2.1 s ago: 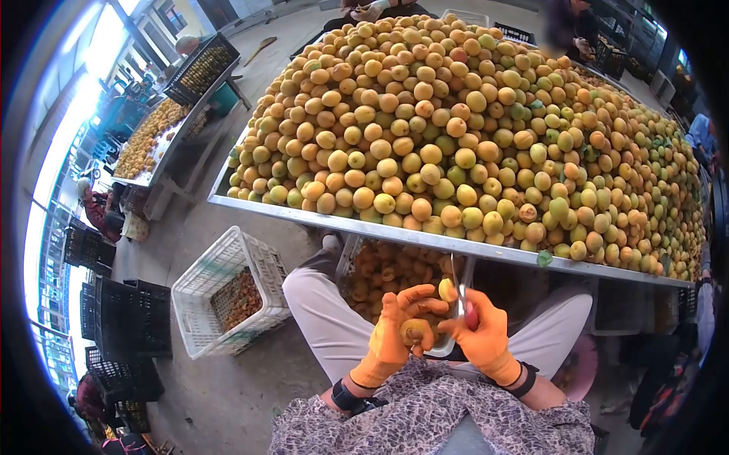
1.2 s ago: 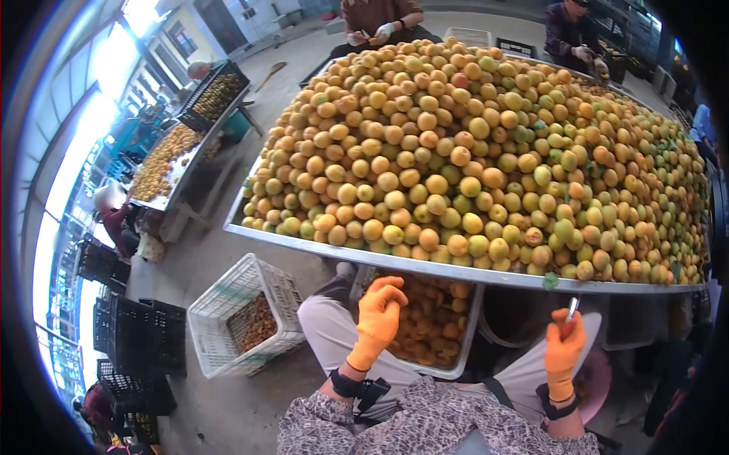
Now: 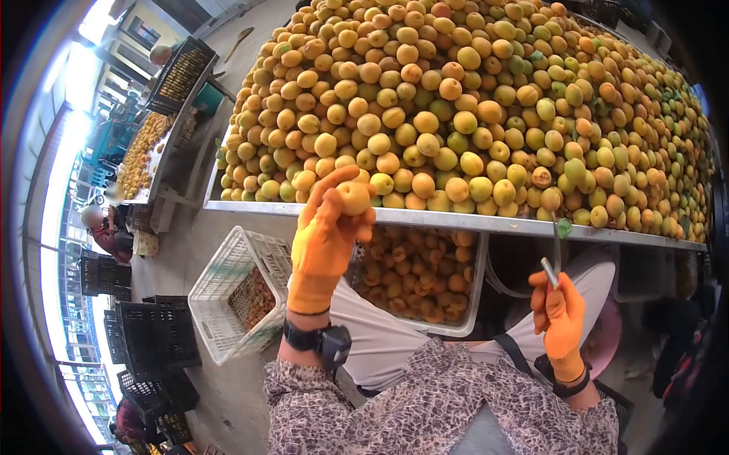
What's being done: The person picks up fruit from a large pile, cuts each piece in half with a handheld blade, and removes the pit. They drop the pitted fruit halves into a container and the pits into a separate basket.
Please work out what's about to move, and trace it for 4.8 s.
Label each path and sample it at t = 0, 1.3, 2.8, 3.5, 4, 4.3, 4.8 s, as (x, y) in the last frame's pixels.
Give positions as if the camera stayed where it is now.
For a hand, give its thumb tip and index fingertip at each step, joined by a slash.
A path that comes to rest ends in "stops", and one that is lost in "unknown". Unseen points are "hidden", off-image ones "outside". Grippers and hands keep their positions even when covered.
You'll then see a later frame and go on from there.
curved knife with red handle: (551, 271) (550, 290) (466, 305) (551, 281) (532, 266) (529, 263) (524, 286)
yellow apricot: (352, 198) (363, 274) (458, 327) (529, 298) (513, 285) (507, 283) (472, 267)
left hand: (335, 192)/(347, 168) (352, 292)/(358, 240) (456, 317)/(468, 316) (416, 241)/(409, 229) (458, 256)/(471, 267) (501, 283)/(509, 265) (454, 277)/(476, 232)
right hand: (554, 287)/(537, 288) (551, 308)/(527, 305) (458, 341)/(459, 308) (517, 316)/(527, 283) (503, 309)/(506, 268) (506, 303)/(519, 258) (543, 309)/(515, 319)

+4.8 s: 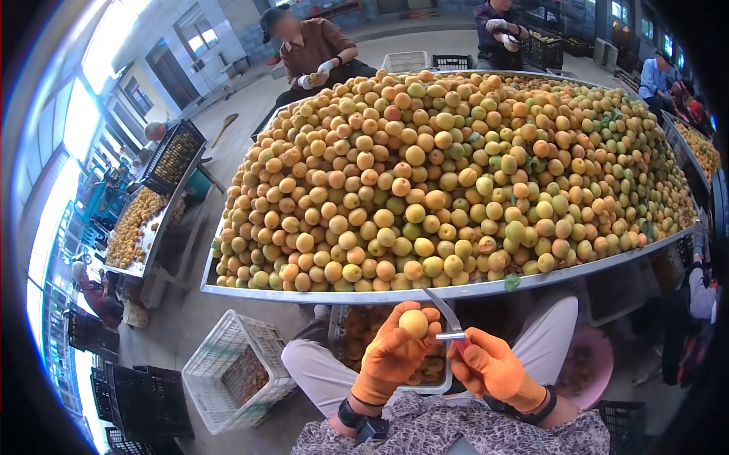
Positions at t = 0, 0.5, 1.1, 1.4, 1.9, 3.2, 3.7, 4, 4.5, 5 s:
curved knife with red handle: (452, 331) (441, 327) (438, 333) (467, 335) (461, 351) (496, 320) (436, 360) (442, 368) (459, 383) (462, 375)
yellow apricot: (413, 324) (408, 332) (409, 338) (418, 345) (437, 354) (396, 316) (409, 341) (415, 356) (434, 378) (434, 368)
left hand: (398, 332)/(415, 299) (415, 345)/(407, 303) (414, 356)/(419, 316) (425, 363)/(430, 325) (443, 380)/(446, 330) (383, 322)/(404, 294) (398, 346)/(418, 314) (397, 367)/(430, 331) (445, 406)/(451, 356) (447, 403)/(455, 349)
right hand: (468, 344)/(453, 356) (456, 342)/(439, 351) (450, 343)/(441, 357) (478, 350)/(469, 356) (472, 365)/(469, 370) (500, 335)/(500, 339) (443, 375)/(447, 378) (442, 380)/(450, 379) (449, 389)/(443, 377) (447, 384)/(451, 377)

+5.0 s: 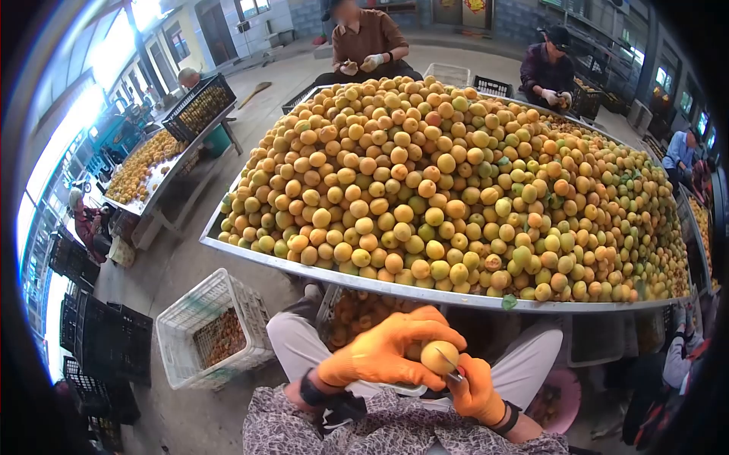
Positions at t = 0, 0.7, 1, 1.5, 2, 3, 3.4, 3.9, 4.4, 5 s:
curved knife with red handle: (458, 372) (466, 372) (452, 357) (435, 340) (458, 319) (427, 341) (405, 350) (505, 336) (512, 330) (496, 318)
yellow apricot: (440, 357) (450, 358) (425, 338) (427, 346) (438, 338) (399, 356) (406, 357) (398, 346) hidden hidden
yellow apricot: hidden hidden hidden hidden hidden hidden hidden hidden (340, 235) (375, 207)
left hand: (446, 393)/(463, 342) (455, 385)/(469, 343) (429, 352)/(437, 320) (438, 338)/(448, 322) (433, 331)/(432, 307) (383, 316)/(398, 352) (401, 323)/(420, 351) (400, 320)/(409, 339) (352, 239)/(347, 228) (366, 207)/(373, 194)
right hand: (444, 377)/(446, 374) (457, 377)/(455, 370) (458, 368)/(463, 371) (427, 365)/(432, 324) (438, 343)/(434, 322) (405, 366)/(412, 334) (413, 359)/(411, 338) (499, 344)/(497, 319) (498, 342)/(497, 328) (494, 337)/(489, 334)

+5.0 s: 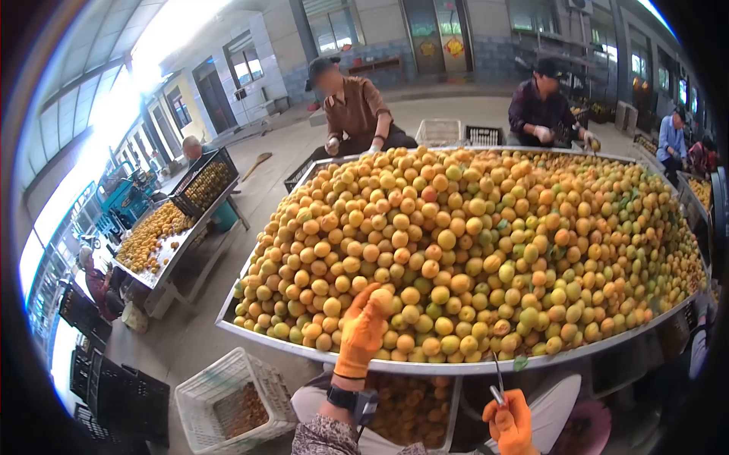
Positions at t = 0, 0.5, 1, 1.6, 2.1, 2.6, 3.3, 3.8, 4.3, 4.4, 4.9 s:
curved knife with red handle: (499, 394) (455, 408) (441, 428) (440, 424) (441, 403) (463, 404) (453, 425) (442, 421) (445, 417) (445, 419) (456, 431)
yellow apricot: (380, 301) (427, 396) (427, 419) (428, 421) (427, 409) (417, 403) (422, 406) (417, 398) (429, 404) (431, 405) (437, 426)
left hand: (371, 304)/(377, 288) (432, 413)/(429, 373) (441, 435)/(436, 402) (435, 429)/(435, 408) (427, 413)/(430, 395) (427, 412)/(421, 391) (424, 414)/(430, 396) (399, 396)/(427, 381) (408, 399)/(446, 387) (409, 400)/(446, 389) (440, 434)/(450, 401)
right hand: (497, 411)/(494, 407) (466, 426)/(456, 427) (454, 442)/(443, 447) (448, 438)/(444, 441) (451, 409)/(445, 430) (474, 409)/(466, 428) (466, 423)/(471, 448) (454, 433)/(449, 444) (450, 429)/(442, 433) (449, 431)/(440, 432) (452, 442)/(441, 431)

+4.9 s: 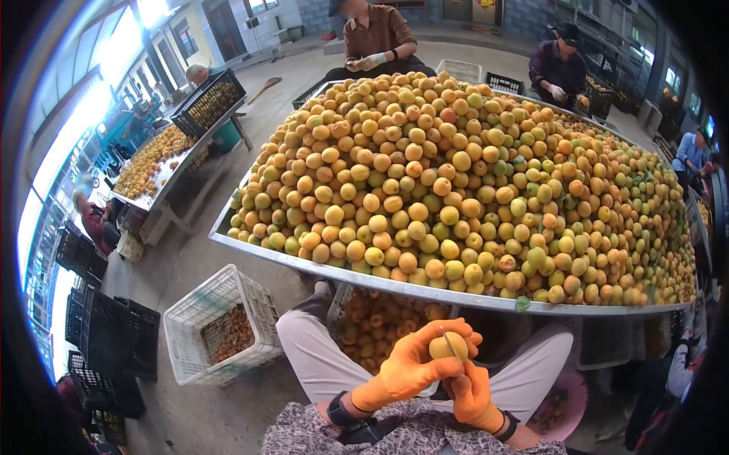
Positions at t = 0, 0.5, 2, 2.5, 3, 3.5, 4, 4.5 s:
curved knife with red handle: (460, 364) (461, 375) (453, 363) (443, 343) (455, 343) (483, 318) (465, 337) (422, 353)
yellow apricot: (448, 349) (449, 359) (426, 344) (435, 351) (448, 353) (409, 347) (424, 368) (418, 365)
left hand: (452, 358)/(462, 322) (452, 381)/(468, 338) (432, 361)/(435, 327) (439, 336)/(453, 319) (440, 340)/(446, 324) (403, 321)/(422, 334) (436, 347)/(436, 360) (425, 349)/(431, 356)
right hand: (456, 375)/(442, 363) (461, 382)/(448, 371) (466, 372)/(469, 381) (439, 370)/(444, 329) (438, 367)/(438, 346) (471, 341)/(443, 336) (438, 364)/(431, 353) (426, 365)/(429, 343)

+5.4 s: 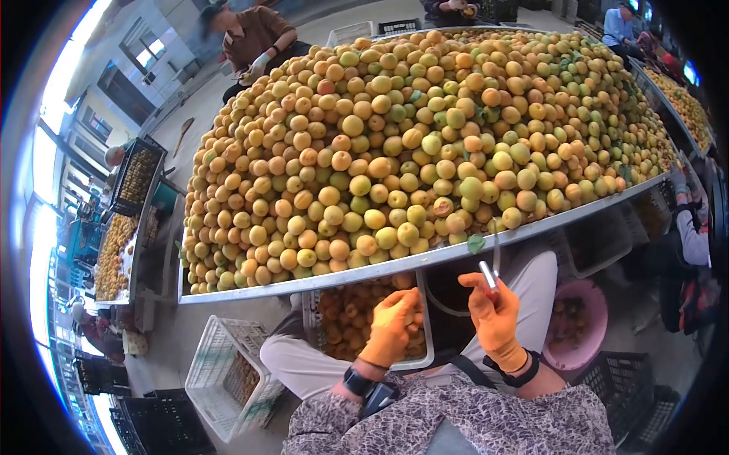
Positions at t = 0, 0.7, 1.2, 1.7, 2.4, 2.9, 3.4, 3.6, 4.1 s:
curved knife with red handle: (491, 274) (488, 275) (460, 294) (399, 289) (392, 328) (382, 343) (392, 339) (394, 322) (421, 340)
yellow apricot: hidden hidden (274, 209) (307, 269) (353, 333) (376, 341) (386, 335) (388, 323) (368, 328)
left hand: (414, 292)/(418, 295) (331, 287)/(325, 277) (291, 209)/(274, 199) (294, 273)/(310, 255) (373, 347)/(358, 305) (401, 349)/(385, 328) (401, 341)/(387, 326) (394, 333)/(383, 320) (382, 325)/(371, 316)
right hand: (465, 296)/(462, 281) (471, 292)/(463, 290) (446, 313)/(442, 309) (408, 311)/(402, 320) (404, 341)/(401, 352) (395, 355)/(402, 365) (398, 349)/(399, 348) (398, 333)/(396, 343) (429, 334)/(437, 369)

